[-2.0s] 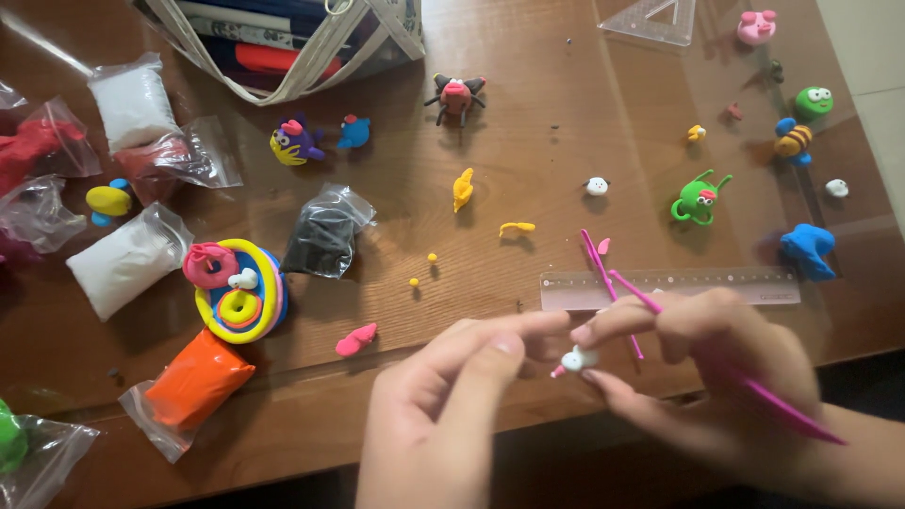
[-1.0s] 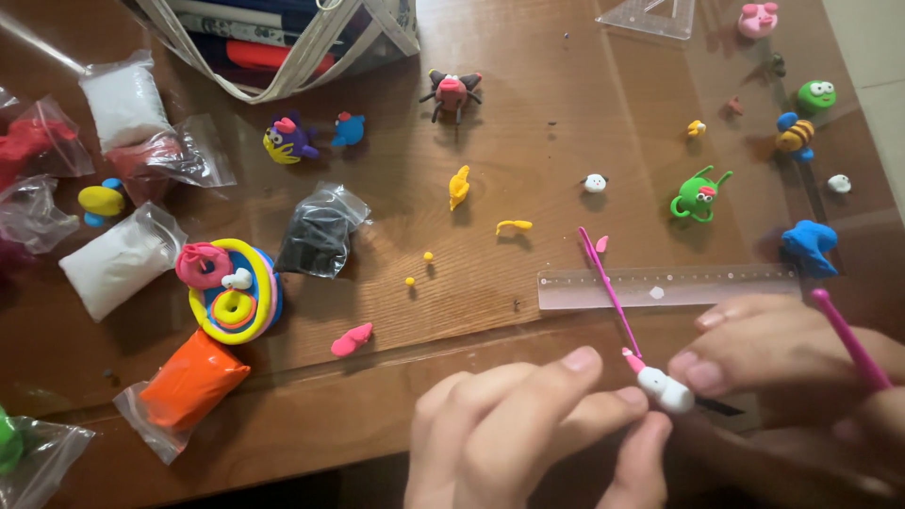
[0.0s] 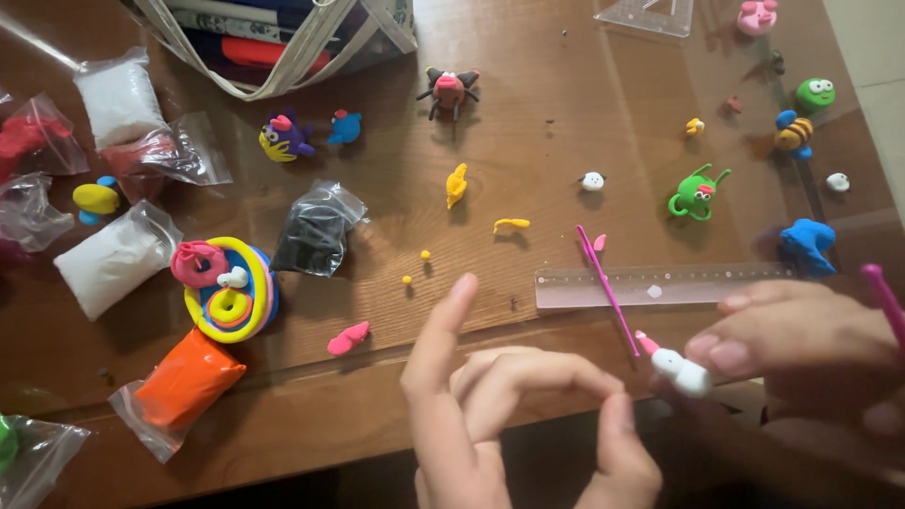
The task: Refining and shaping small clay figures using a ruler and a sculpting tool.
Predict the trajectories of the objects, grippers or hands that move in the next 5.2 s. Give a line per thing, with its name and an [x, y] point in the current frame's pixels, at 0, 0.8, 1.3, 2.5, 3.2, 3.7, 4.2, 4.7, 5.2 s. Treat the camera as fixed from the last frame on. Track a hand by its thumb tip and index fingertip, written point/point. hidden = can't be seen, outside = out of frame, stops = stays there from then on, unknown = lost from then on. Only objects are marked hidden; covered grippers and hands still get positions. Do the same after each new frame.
white clay snowman with pink hat: [676, 368] [662, 385] [674, 389] [683, 376] [661, 399] [677, 382] [652, 334] [630, 321] [627, 326]
pink sculpting tool with flat blade: [888, 301] [884, 384] [897, 365] [880, 317] [873, 414] [884, 332] [836, 312] [824, 351] [821, 357]
left hand: [622, 406]/[471, 278] [641, 390]/[470, 270] [656, 413]/[496, 281] [657, 397]/[538, 329] [628, 382]/[573, 330] [584, 386]/[501, 312] [454, 341]/[420, 257] [442, 337]/[400, 229] [441, 315]/[392, 218]
right hand: [671, 396]/[817, 374] [760, 464]/[713, 391] [736, 446]/[725, 402] [694, 427]/[780, 383] [806, 464]/[698, 401] [659, 403]/[711, 383] [649, 349]/[680, 314] [635, 350]/[775, 393] [634, 366]/[767, 396]

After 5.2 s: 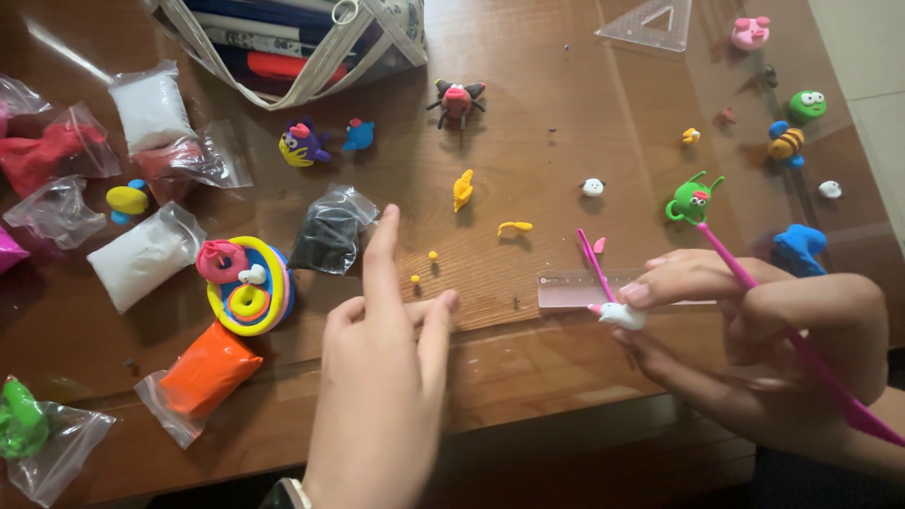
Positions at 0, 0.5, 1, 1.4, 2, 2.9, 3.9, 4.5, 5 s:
white clay snowman with pink hat: [618, 314] [617, 317] [621, 342] [620, 355] [624, 366] [643, 377] [705, 320] [693, 326] [688, 311]
pink sculpting tool with flat blade: [795, 339] [794, 342] [800, 338] [799, 362] [806, 375] [808, 342] [873, 259] [855, 265] [820, 242]
left hand: [445, 304]/[400, 213] [482, 302]/[415, 204] [626, 384]/[521, 226] [623, 381]/[526, 229] [632, 389]/[539, 229] [633, 383]/[576, 279] [708, 358]/[734, 281] [708, 325]/[727, 412] [626, 362]/[554, 325]
right hand: [625, 351]/[747, 376] [628, 354]/[735, 378] [636, 370]/[642, 352] [638, 368]/[646, 370] [642, 383]/[652, 361] [679, 401]/[654, 361] [680, 370]/[710, 313] [686, 384]/[703, 323] [704, 348]/[702, 271]

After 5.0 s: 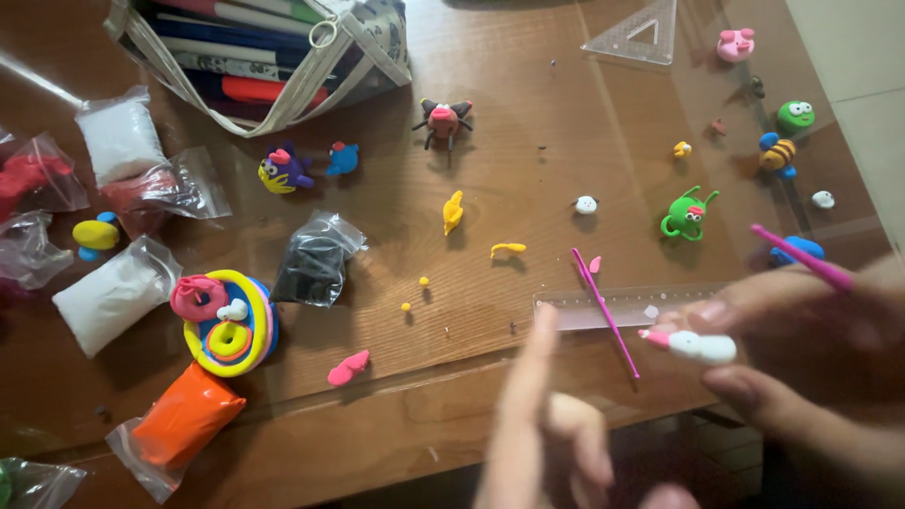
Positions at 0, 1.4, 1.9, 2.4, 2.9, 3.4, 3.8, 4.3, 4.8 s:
white clay snowman with pink hat: [696, 345] [691, 418] [689, 424] [680, 427] [679, 421] [675, 388] [663, 401] [693, 449] [634, 393]
pink sculpting tool with flat blade: [834, 274] [813, 314] [803, 316] [796, 333] [793, 336] [817, 307] [809, 329] [772, 291] [789, 263]
left hand: [634, 402]/[556, 365] [668, 411]/[484, 293] [658, 415]/[502, 303] [652, 417]/[529, 313] [679, 416]/[584, 319] [644, 416]/[579, 328] [658, 410]/[518, 264] [678, 481]/[675, 368] [629, 416]/[625, 324]
right hand: [715, 385]/[710, 302] [725, 439]/[704, 371] [721, 428]/[702, 377] [701, 446]/[727, 373] [696, 449]/[749, 375] [706, 418]/[701, 356] [682, 447]/[701, 380] [900, 315]/[757, 316] [739, 269]/[680, 262]

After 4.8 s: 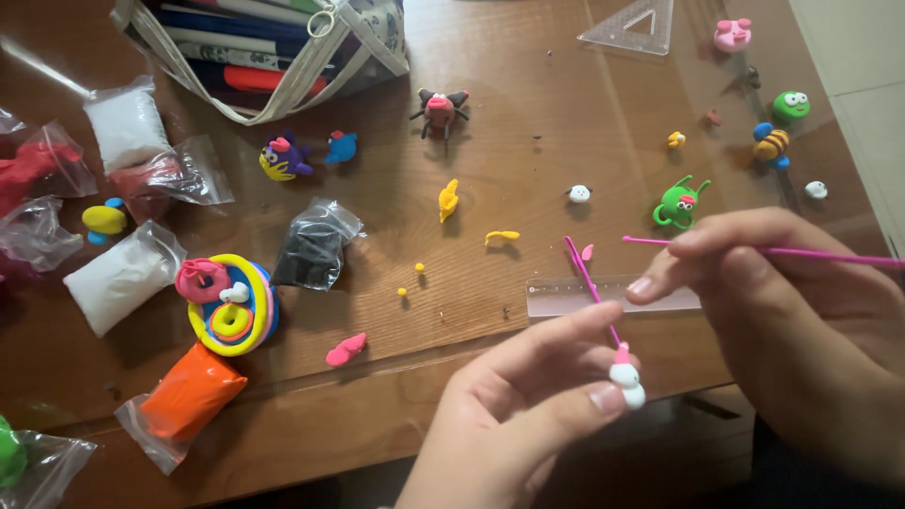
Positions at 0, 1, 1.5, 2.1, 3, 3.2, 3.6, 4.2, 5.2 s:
white clay snowman with pink hat: [626, 379] [530, 300] [511, 281] [535, 301] [549, 310] [553, 311] [556, 313] [557, 315] [601, 302]
pink sculpting tool with flat blade: [778, 252] [731, 236] [699, 234] [694, 250] [682, 266] [682, 265] [689, 267] [733, 251] [732, 272]
left hand: [620, 401]/[620, 313] [516, 312]/[522, 255] [498, 289]/[505, 239] [522, 306]/[547, 261] [539, 315]/[569, 272] [542, 317]/[572, 273] [544, 321]/[575, 276] [544, 322]/[565, 262] [579, 351]/[592, 286]
right hand: [729, 258]/[673, 252] [676, 245]/[619, 228] [645, 251]/[602, 231] [645, 257]/[600, 256] [637, 277]/[592, 272] [639, 274]/[592, 271] [648, 277]/[599, 272] [681, 253]/[634, 255] [611, 329]/[664, 282]

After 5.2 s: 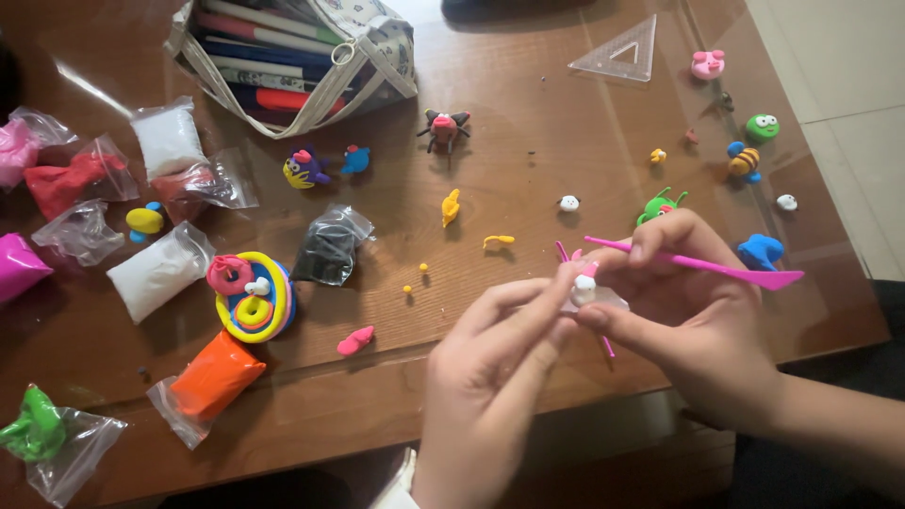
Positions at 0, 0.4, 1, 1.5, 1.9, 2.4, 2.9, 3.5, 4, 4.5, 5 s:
white clay snowman with pink hat: [583, 287] [587, 286] [591, 283] [591, 280] [593, 273] [589, 276] [586, 278] [575, 288] [574, 302] [583, 307] [575, 316]
pink sculpting tool with flat blade: [693, 262] [699, 260] [699, 259] [703, 259] [710, 258] [709, 265] [705, 267] [702, 255] [713, 272] [718, 272] [744, 273]
left hand: [563, 327]/[573, 272] [548, 329]/[572, 269] [544, 342]/[581, 279] [566, 362]/[576, 274] [572, 373]/[584, 273] [575, 371]/[581, 270] [575, 371]/[575, 271] [544, 316]/[539, 272] [569, 323]/[518, 262] [566, 325]/[567, 301] [565, 331]/[559, 320]
right hand: [593, 313]/[637, 271] [597, 314]/[642, 271] [598, 312]/[643, 269] [597, 308]/[644, 267] [599, 304]/[649, 263] [596, 309]/[648, 266] [593, 311]/[644, 267] [590, 315]/[642, 264] [600, 313]/[655, 283] [608, 310]/[658, 288] [632, 303]/[687, 286]

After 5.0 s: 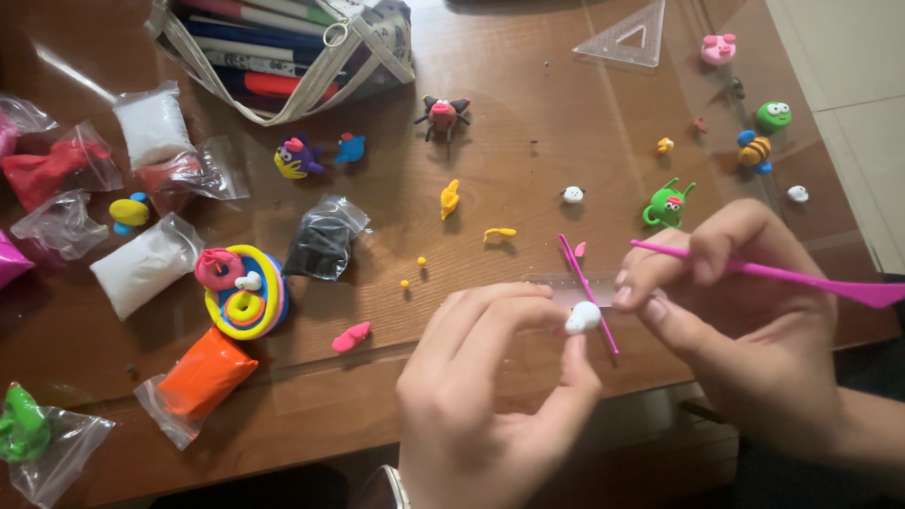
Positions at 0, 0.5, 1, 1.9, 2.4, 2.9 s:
white clay snowman with pink hat: [583, 317] [579, 310] [592, 316] [601, 319] [473, 258] [473, 262]
pink sculpting tool with flat blade: [764, 271] [760, 265] [776, 270] [748, 295] [583, 304] [561, 301]
left hand: [571, 333]/[566, 321] [570, 336]/[571, 309] [579, 336]/[585, 312] [593, 338]/[583, 322] [486, 279]/[467, 264] [483, 283]/[468, 260]
right hand: [642, 302]/[702, 285] [629, 299]/[693, 276] [758, 283]/[673, 298] [731, 306]/[677, 318] [555, 307]/[593, 324] [569, 283]/[588, 292]

